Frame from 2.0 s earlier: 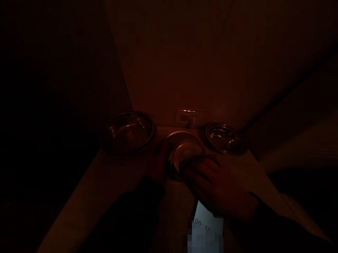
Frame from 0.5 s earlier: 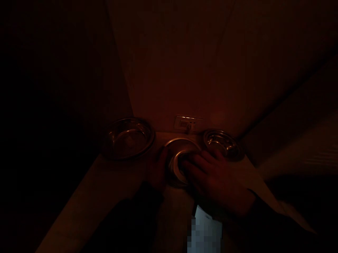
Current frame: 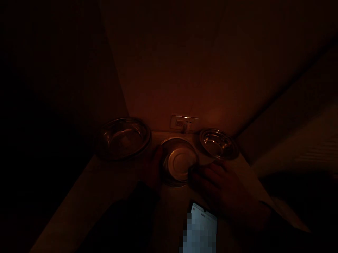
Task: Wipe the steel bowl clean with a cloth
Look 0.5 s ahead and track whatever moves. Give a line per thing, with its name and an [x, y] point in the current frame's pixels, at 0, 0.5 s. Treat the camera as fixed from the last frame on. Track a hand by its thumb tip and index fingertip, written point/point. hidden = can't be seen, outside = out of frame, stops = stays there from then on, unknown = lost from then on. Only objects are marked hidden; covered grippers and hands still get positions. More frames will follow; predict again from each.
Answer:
dark green cloth: [194, 175] [188, 162]
right hand: [200, 180]/[190, 175] [195, 167]/[186, 161]

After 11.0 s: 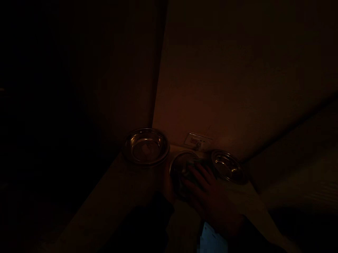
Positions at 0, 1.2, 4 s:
dark green cloth: [198, 176] [194, 163] [201, 168]
right hand: [191, 191]/[180, 178] [175, 195]/[171, 187] [201, 169]/[191, 159]

